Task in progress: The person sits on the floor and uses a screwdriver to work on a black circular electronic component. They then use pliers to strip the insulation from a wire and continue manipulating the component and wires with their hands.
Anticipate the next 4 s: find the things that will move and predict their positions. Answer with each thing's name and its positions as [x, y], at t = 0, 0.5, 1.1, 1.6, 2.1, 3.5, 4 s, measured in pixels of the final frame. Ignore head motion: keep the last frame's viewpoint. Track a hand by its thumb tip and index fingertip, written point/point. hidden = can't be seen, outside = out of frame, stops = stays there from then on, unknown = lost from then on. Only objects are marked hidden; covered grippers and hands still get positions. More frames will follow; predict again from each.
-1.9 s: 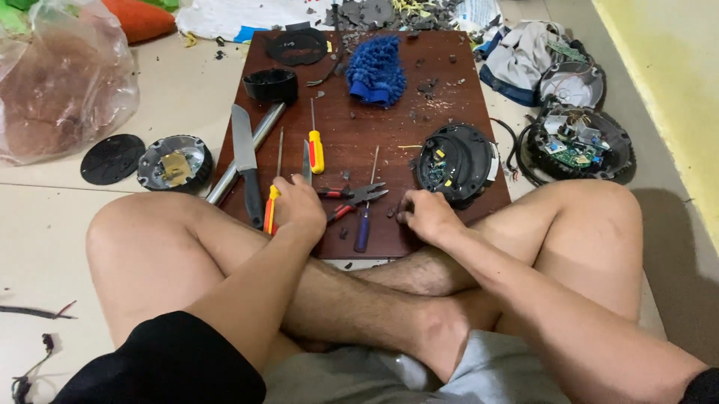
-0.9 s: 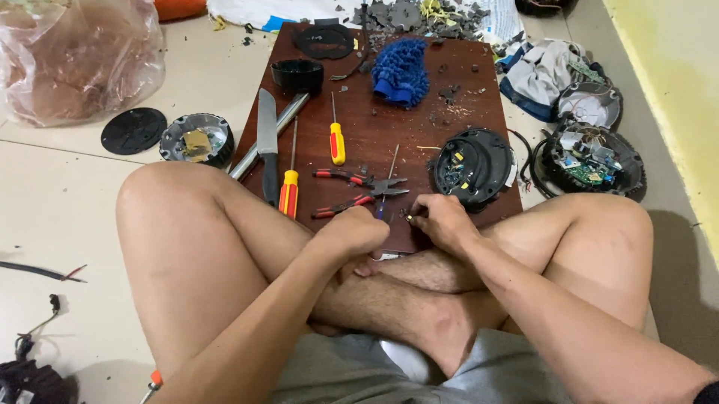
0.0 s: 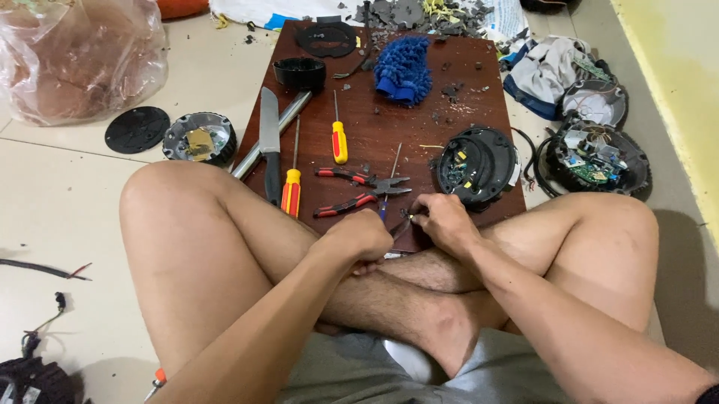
small wooden-handled knife: [388, 241] hidden hidden hidden [386, 229] [423, 212] [429, 211]
small black connector with brass tip: [412, 217] hidden hidden hidden [415, 210] [442, 193] [443, 196]
left hand: [383, 248]/[381, 264] [410, 241]/[402, 230] [419, 227]/[412, 233] [408, 216]/[407, 224] [399, 224]/[404, 234] [418, 221]/[412, 218] [432, 214]/[422, 222]
right hand: [415, 217]/[411, 211] [419, 218]/[412, 213] [427, 215]/[416, 218] [426, 204]/[412, 209] [411, 212]/[412, 210] [431, 186]/[427, 189] [439, 187]/[435, 193]

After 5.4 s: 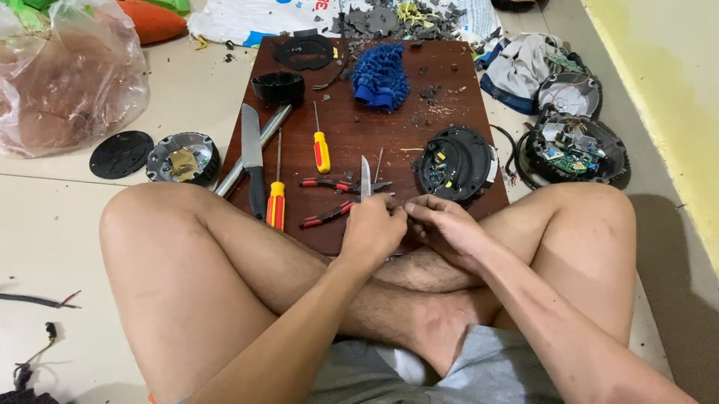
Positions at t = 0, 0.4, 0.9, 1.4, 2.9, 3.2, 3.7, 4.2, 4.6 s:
left hand: [399, 211]/[402, 210] [395, 216]/[399, 227] [391, 217]/[394, 221] [363, 198]/[376, 208] [389, 220]/[395, 212] [400, 225]/[399, 213] [392, 222]/[397, 210] stops
right hand: [403, 207]/[404, 206] [400, 213]/[392, 212] [410, 214]/[405, 206] [418, 205]/[416, 195] [393, 215]/[391, 217] stops

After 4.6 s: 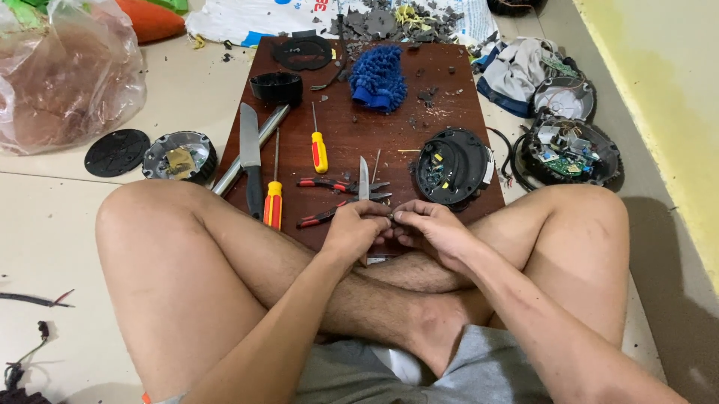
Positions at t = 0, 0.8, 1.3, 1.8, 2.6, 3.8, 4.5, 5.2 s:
small wooden-handled knife: [364, 201] [364, 203] [363, 204] [363, 204] [365, 204] hidden [293, 174] [293, 174]
red and black pliers: [345, 193] [345, 193] [345, 193] [345, 193] [345, 193] [345, 193] [354, 196] [367, 199]
small black connector with brass tip: [391, 217] [387, 219] [390, 219] [392, 222] [390, 217] [412, 199] [418, 197] [416, 192]
left hand: [390, 223]/[390, 212] [387, 215]/[385, 215] [389, 214]/[384, 222] [393, 218]/[388, 226] [390, 211]/[390, 221] [319, 194]/[316, 185] [339, 205]/[333, 194] [346, 215]/[349, 196]
right hand: [391, 216]/[391, 214] [390, 220]/[384, 211] [392, 223]/[393, 216] [390, 226]/[395, 221] [389, 220]/[393, 207] [414, 191]/[406, 200] [420, 195]/[418, 192] [421, 196]/[420, 188]

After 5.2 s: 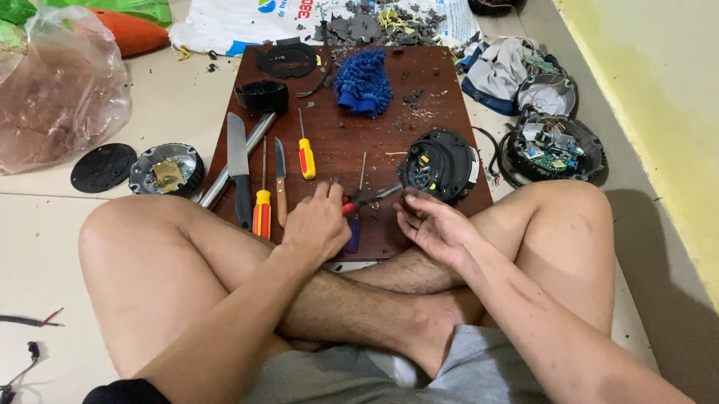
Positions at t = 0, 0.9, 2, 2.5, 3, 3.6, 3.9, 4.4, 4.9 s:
red and black pliers: [353, 204] [354, 204] [353, 210] [350, 206] [370, 201] [379, 201] [367, 210] [347, 215] [304, 189]
small black connector with brass tip: [403, 194] [402, 200] [389, 213] [399, 200] [404, 198] [411, 195] [414, 194] [386, 216] [389, 215]
left hand: [334, 220]/[337, 201] [335, 224]/[351, 195] [341, 226]/[349, 197] [338, 218]/[337, 203] [387, 226]/[382, 225] [387, 217]/[369, 215] [350, 225]/[353, 209] [339, 236]/[339, 207] [339, 212]/[327, 192]
right hand: [408, 198]/[407, 190] [407, 200]/[406, 195] [386, 211]/[399, 203] [397, 194]/[399, 201] [355, 259]/[373, 222] [350, 267]/[348, 226] [419, 189]/[405, 201] [387, 212]/[389, 216] [389, 214]/[389, 206]

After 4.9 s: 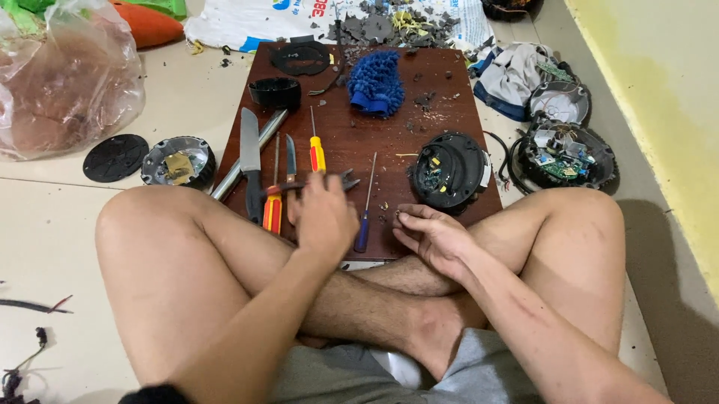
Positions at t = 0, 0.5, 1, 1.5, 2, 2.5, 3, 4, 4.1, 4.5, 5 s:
small black connector with brass tip: [399, 215] [386, 224] [384, 226] [390, 233] [388, 227] [386, 225] [388, 227] [388, 234] [388, 232] [382, 225] [399, 213]
left hand: [350, 210]/[338, 190] [378, 228]/[386, 217] [380, 226]/[380, 222] [388, 235]/[391, 229] [385, 232]/[389, 236] [384, 228]/[388, 233] [387, 228]/[387, 236] [386, 234]/[386, 242] [384, 235]/[385, 245] [381, 225]/[384, 235] [371, 239]/[364, 221]
right hand: [400, 215]/[399, 207] [388, 223]/[389, 215] [385, 230]/[385, 220] [395, 231]/[392, 231] [399, 228]/[391, 230] [393, 225]/[389, 216] [390, 227]/[387, 229] [388, 239]/[390, 235] [388, 235]/[391, 233] [387, 226]/[383, 222] [400, 216]/[393, 208]

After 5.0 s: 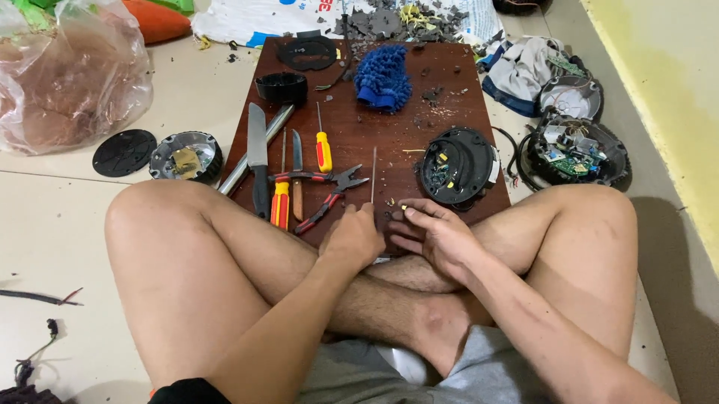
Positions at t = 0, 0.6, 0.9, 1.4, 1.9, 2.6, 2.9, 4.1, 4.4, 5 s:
red and black pliers: [325, 187] [327, 186] [329, 186] [337, 187] [356, 181] [367, 196] [367, 198] stops
small black connector with brass tip: [404, 209] [407, 207] [411, 208] [421, 204] [415, 200] [419, 198] [417, 200] [410, 206] [407, 206] [403, 205]
left hand: [377, 235]/[369, 217] [328, 200]/[314, 174] [332, 211]/[318, 178] [325, 198]/[325, 187] [330, 201]/[344, 176] [341, 218]/[362, 180] [339, 211]/[357, 184] [344, 210]/[359, 188] [344, 211]/[361, 187] [342, 210]/[354, 190]
right hand: [406, 212]/[399, 204] [408, 206]/[402, 205] [411, 212]/[409, 206] [423, 201]/[416, 205] [418, 200]/[414, 203] [421, 200]/[418, 203] [420, 201]/[417, 208] [412, 197]/[408, 209] [407, 203]/[407, 212] [419, 185]/[408, 211]

